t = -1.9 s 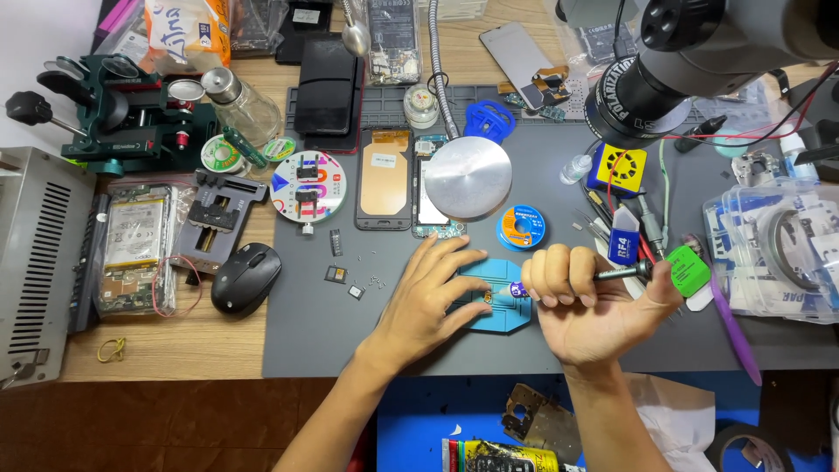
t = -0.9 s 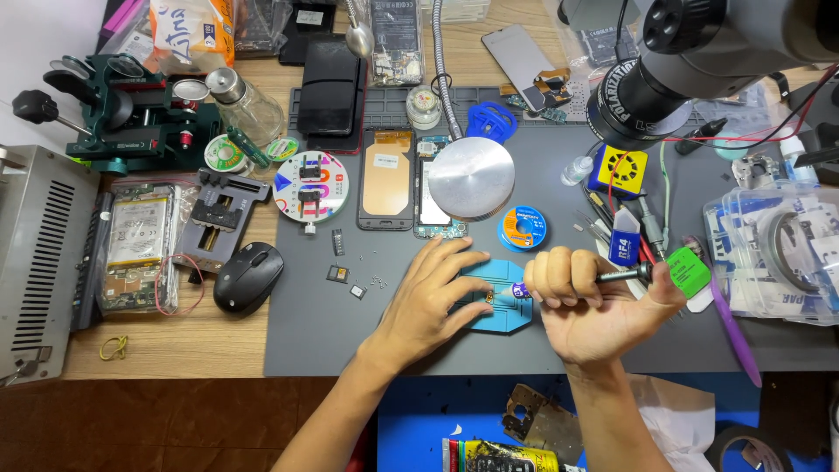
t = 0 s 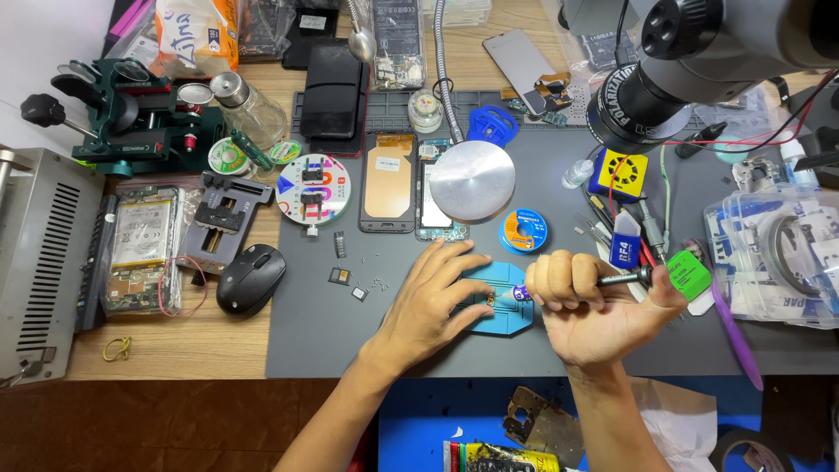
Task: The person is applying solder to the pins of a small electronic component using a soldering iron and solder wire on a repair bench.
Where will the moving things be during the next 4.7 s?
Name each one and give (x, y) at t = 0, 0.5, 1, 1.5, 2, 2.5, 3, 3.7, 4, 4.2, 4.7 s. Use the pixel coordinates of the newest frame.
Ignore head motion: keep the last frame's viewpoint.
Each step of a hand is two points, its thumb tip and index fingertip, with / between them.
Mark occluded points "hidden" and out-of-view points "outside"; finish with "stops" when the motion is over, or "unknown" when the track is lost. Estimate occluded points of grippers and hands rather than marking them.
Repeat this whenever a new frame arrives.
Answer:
purple flux syringe with black plunger: (590, 282) (589, 282) (590, 283) (590, 284) (588, 289) (662, 324) (486, 447) (502, 426) stops
left hand: (493, 310)/(489, 292) (492, 310)/(488, 292) (492, 310)/(488, 292) (492, 310)/(488, 293) (492, 310)/(488, 293) (491, 310)/(488, 290) (472, 296)/(484, 272) (477, 287)/(479, 271) (468, 289)/(476, 270) (460, 289)/(473, 260) (456, 285)/(473, 258)
right hand: (661, 270)/(596, 305) (661, 272)/(595, 303) (662, 273)/(599, 304) (661, 272)/(596, 303) (658, 281)/(592, 312) (744, 351)/(644, 340) (482, 453)/(487, 438) (516, 330)/(515, 311) (508, 304)/(507, 282) (508, 305)/(505, 282) (497, 312)/(501, 285)

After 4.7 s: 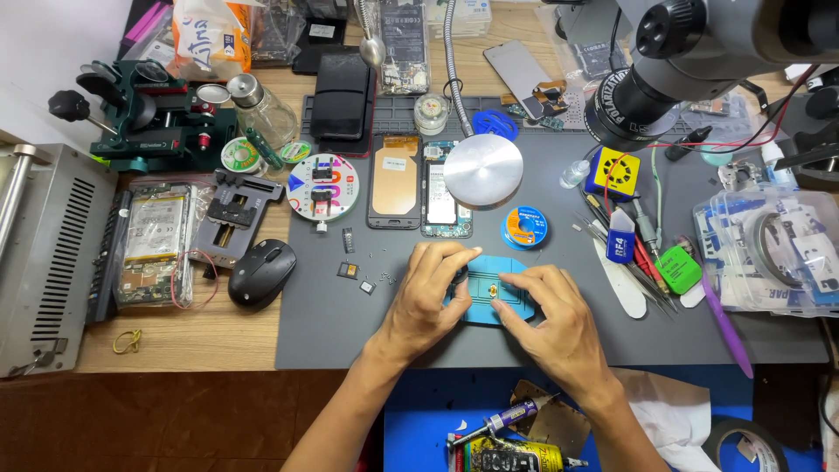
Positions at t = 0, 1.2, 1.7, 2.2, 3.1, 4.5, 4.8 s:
soldering iron with green grip: hidden outside outside outside outside (525, 303) (534, 297)
left hand: (460, 276)/(477, 249) (488, 292)/(486, 287) (474, 292)/(477, 285) (407, 271)/(403, 274) (479, 289)/(482, 288) (485, 309)/(484, 298) (477, 298)/(477, 295)
right hand: (499, 303)/(503, 277) (499, 289)/(501, 288) outside outside outside/(817, 361) (498, 311)/(506, 301) (518, 302)/(516, 288)

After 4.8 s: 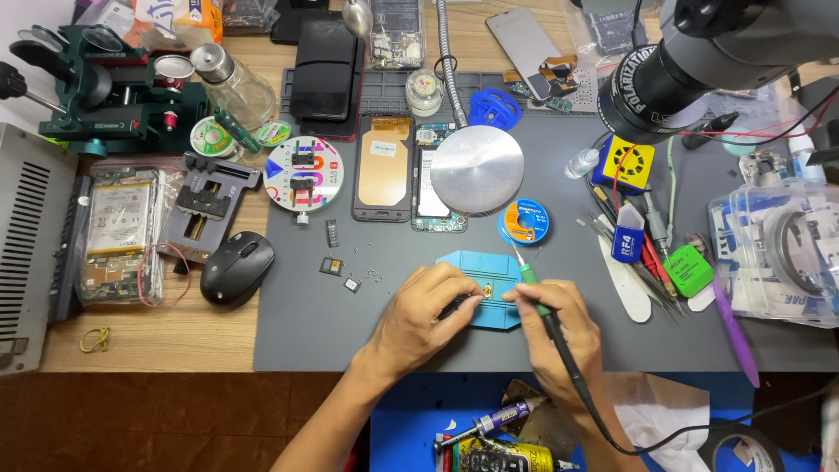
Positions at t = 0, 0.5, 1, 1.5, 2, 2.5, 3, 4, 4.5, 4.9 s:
soldering iron with green grip: (543, 309) (580, 301) (534, 303) (550, 295) (589, 295) (577, 296) (569, 295) stops
right hand: (521, 303)/(520, 288) (551, 300)/(551, 279) (493, 298)/(503, 280) (523, 293)/(526, 266) (563, 291)/(559, 276) (559, 289)/(549, 283) (554, 288)/(545, 285) (544, 289)/(535, 286) stops

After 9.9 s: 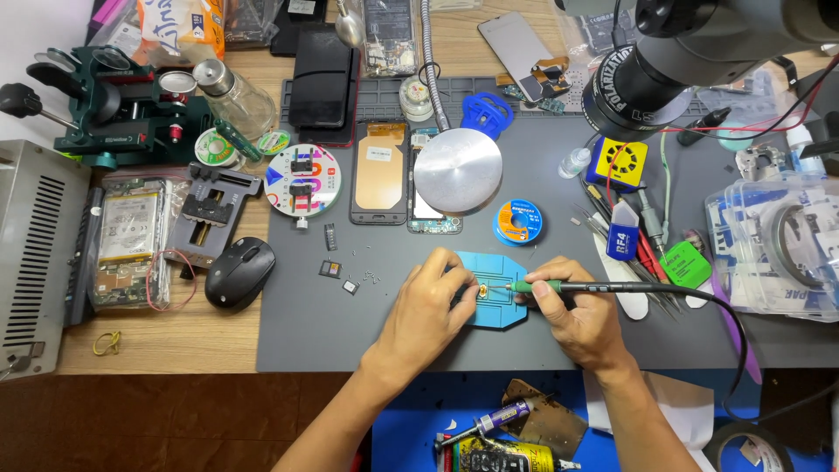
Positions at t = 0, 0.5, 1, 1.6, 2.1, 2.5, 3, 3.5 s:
soldering iron with green grip: (556, 287) (558, 287) (558, 287) (567, 290) (527, 272) (506, 251) (509, 248) (515, 250)
small gold electronic component: (484, 291) (484, 291) (484, 291) (481, 291) (464, 256) (458, 251) (462, 249) (468, 252)
left hand: (474, 288)/(470, 287) (474, 288)/(470, 287) (474, 288)/(470, 287) (475, 289)/(474, 287) (452, 262)/(454, 260) (448, 258)/(449, 258) (453, 256)/(452, 252) (458, 258)/(457, 253)
right hand: (535, 283)/(527, 284) (539, 282)/(530, 284) (540, 282)/(530, 284) (544, 285)/(535, 272) (482, 276)/(500, 235) (462, 267)/(480, 226) (468, 262)/(487, 228) (478, 259)/(494, 228)

